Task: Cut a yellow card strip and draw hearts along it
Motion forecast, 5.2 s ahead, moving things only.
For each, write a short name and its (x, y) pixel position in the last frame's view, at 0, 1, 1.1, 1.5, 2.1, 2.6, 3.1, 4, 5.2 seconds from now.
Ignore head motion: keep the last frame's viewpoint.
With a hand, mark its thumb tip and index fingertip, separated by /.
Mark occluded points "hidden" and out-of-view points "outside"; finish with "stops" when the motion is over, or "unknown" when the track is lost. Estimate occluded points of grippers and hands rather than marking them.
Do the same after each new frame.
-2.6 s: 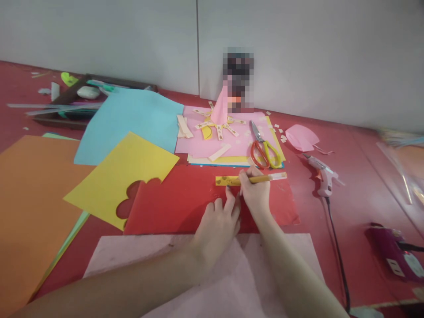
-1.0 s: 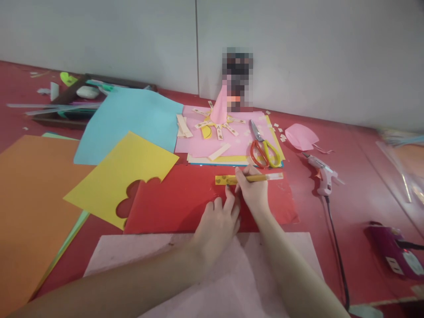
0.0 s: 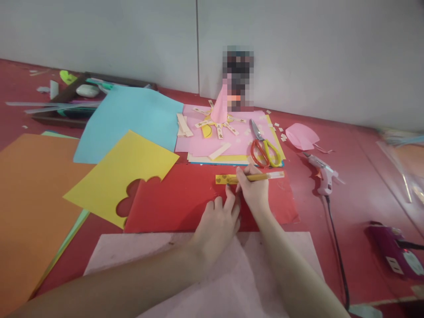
yellow marker pen: (256, 178) (257, 177) (258, 177) (257, 176) (259, 177) (259, 177) (259, 177) (265, 175) (265, 173)
right hand: (238, 169)/(245, 182) (240, 170)/(246, 182) (241, 170)/(247, 181) (240, 169)/(246, 181) (241, 169)/(247, 181) (242, 169)/(247, 181) (241, 170)/(247, 181) (249, 164)/(251, 177) (247, 165)/(251, 178)

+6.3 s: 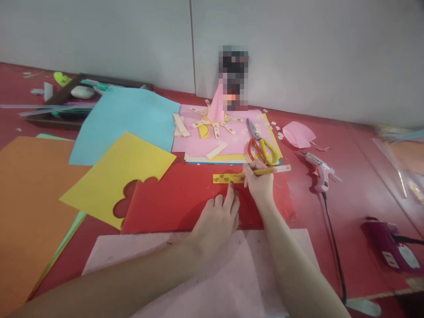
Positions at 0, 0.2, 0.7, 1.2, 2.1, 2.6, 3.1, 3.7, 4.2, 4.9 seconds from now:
left hand: (235, 213)/(236, 194) (235, 214)/(236, 194) (235, 214)/(237, 194) (235, 213)/(237, 194) (234, 213)/(238, 194) (233, 209)/(236, 191) (228, 211)/(235, 193) (229, 204)/(235, 189) stops
right hand: (245, 165)/(250, 176) (244, 165)/(249, 176) (244, 164)/(248, 176) (246, 164)/(250, 176) (249, 161)/(253, 173) (247, 160)/(247, 172) (252, 160)/(249, 171) (248, 160)/(248, 169) (245, 162)/(249, 174) (244, 162)/(248, 174)

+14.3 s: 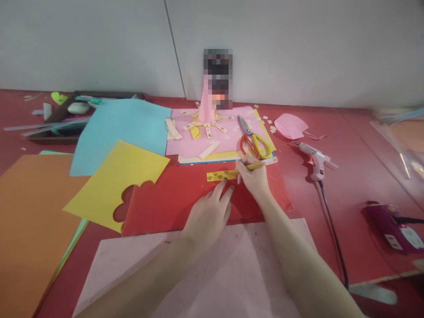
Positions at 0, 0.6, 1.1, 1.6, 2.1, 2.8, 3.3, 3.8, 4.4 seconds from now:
yellow marker pen: (254, 166) (254, 166) (252, 167) (274, 164) (289, 166) (262, 172) (261, 174) (263, 172) (258, 173)
right hand: (238, 161)/(244, 172) (237, 162)/(242, 172) (237, 163)/(242, 172) (260, 152)/(256, 162) (281, 150)/(277, 152) (251, 164)/(255, 162) (251, 163)/(253, 163) stops

